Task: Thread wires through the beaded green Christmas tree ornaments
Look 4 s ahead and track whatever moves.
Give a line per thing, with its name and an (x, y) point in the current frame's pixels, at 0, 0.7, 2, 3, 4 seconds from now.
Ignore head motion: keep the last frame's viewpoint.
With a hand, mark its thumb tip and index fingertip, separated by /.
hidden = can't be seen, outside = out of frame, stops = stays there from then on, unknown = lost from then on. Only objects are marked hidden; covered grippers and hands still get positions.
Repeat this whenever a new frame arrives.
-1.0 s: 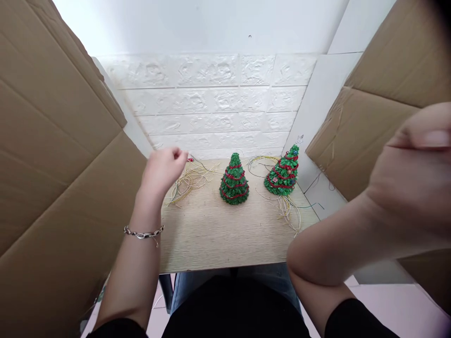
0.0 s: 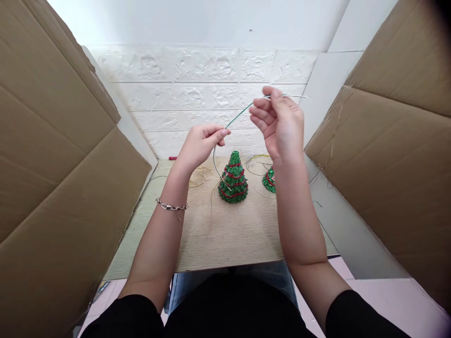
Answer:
green and white wire strands: (227, 128) (222, 135) (76, 256) (219, 195) (218, 202)
pale yellow wire strand: (214, 191) (230, 220) stops
left hand: (231, 129)/(228, 141) (216, 130)/(215, 138) (134, 161)/(147, 146) (184, 158)/(183, 162) (183, 178)/(170, 183)
right hand: (278, 81)/(259, 91) (303, 132)/(253, 134) (219, 180)/(220, 182) (212, 174)/(211, 184) (208, 182)/(205, 188)

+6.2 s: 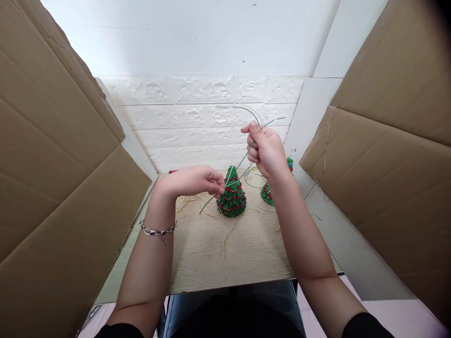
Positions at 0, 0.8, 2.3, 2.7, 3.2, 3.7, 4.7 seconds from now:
green and white wire strands: (243, 160) (236, 187) (244, 160) (261, 150) (261, 152) (260, 152) (237, 189)
left hand: (226, 192)/(220, 197) (230, 174)/(231, 173) (236, 161)/(230, 165) (235, 196)/(237, 173) (237, 194)/(236, 182) (230, 190)/(227, 179) (232, 168)/(230, 171)
right hand: (248, 114)/(241, 133) (231, 194)/(243, 201) (234, 158)/(231, 163) (249, 145)/(244, 147) (251, 151)/(248, 154) (249, 151)/(247, 155) (232, 168)/(232, 174)

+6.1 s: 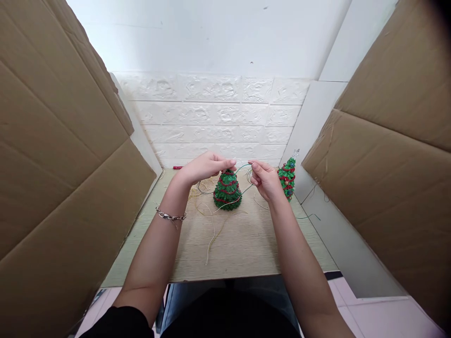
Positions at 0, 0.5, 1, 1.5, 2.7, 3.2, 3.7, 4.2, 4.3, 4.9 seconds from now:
left hand: (239, 165)/(232, 177) (238, 168)/(231, 177) (237, 167)/(233, 174) (235, 163)/(230, 176) (234, 160)/(231, 167) (233, 162)/(230, 168) (216, 144)/(217, 155) (216, 145)/(218, 155) stops
right hand: (252, 163)/(248, 163) (254, 161)/(250, 161) (242, 167)/(237, 168) (242, 168)/(238, 171) (245, 167)/(241, 168) (246, 168)/(243, 169) (245, 171)/(243, 175) stops

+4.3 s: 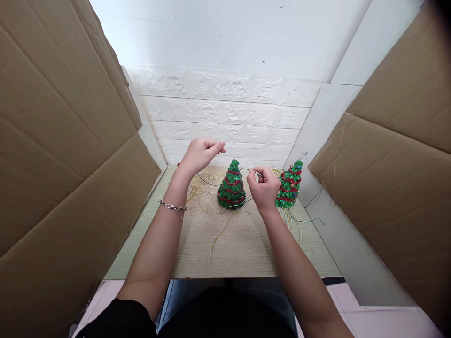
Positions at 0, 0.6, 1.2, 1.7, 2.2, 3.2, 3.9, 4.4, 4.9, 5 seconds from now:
left hand: (225, 143)/(225, 154) (226, 144)/(225, 155) (228, 146)/(226, 157) (233, 155)/(228, 163) (235, 161)/(237, 164) stops
right hand: (252, 171)/(251, 176) (250, 171)/(248, 176) (247, 171)/(245, 176) (245, 171)/(241, 173) (242, 171)/(239, 172) (236, 178)/(239, 180) (248, 172)/(246, 174) (238, 177)/(241, 173) (244, 172)/(241, 173) (243, 171)/(241, 171)

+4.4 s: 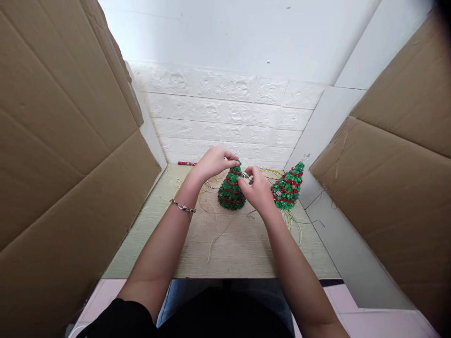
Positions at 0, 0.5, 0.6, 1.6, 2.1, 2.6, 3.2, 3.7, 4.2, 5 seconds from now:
right hand: (240, 178)/(242, 174) (246, 173)/(243, 173) (246, 171)/(243, 171) (241, 178)/(239, 171) (242, 175)/(238, 173) (249, 175)/(252, 178) (239, 177)/(241, 175) (245, 172)/(246, 178) (244, 174)/(244, 171) (241, 172)/(240, 168)

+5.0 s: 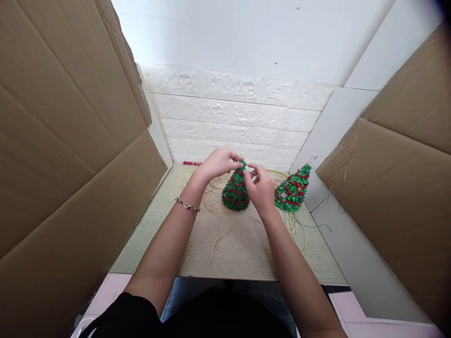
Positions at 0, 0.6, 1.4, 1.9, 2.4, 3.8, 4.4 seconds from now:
right hand: (247, 172)/(246, 168) (262, 165)/(256, 163) (247, 172)/(240, 170) (244, 174)/(245, 169) (249, 172)/(245, 171) (243, 173)/(241, 175) (245, 167)/(248, 175)

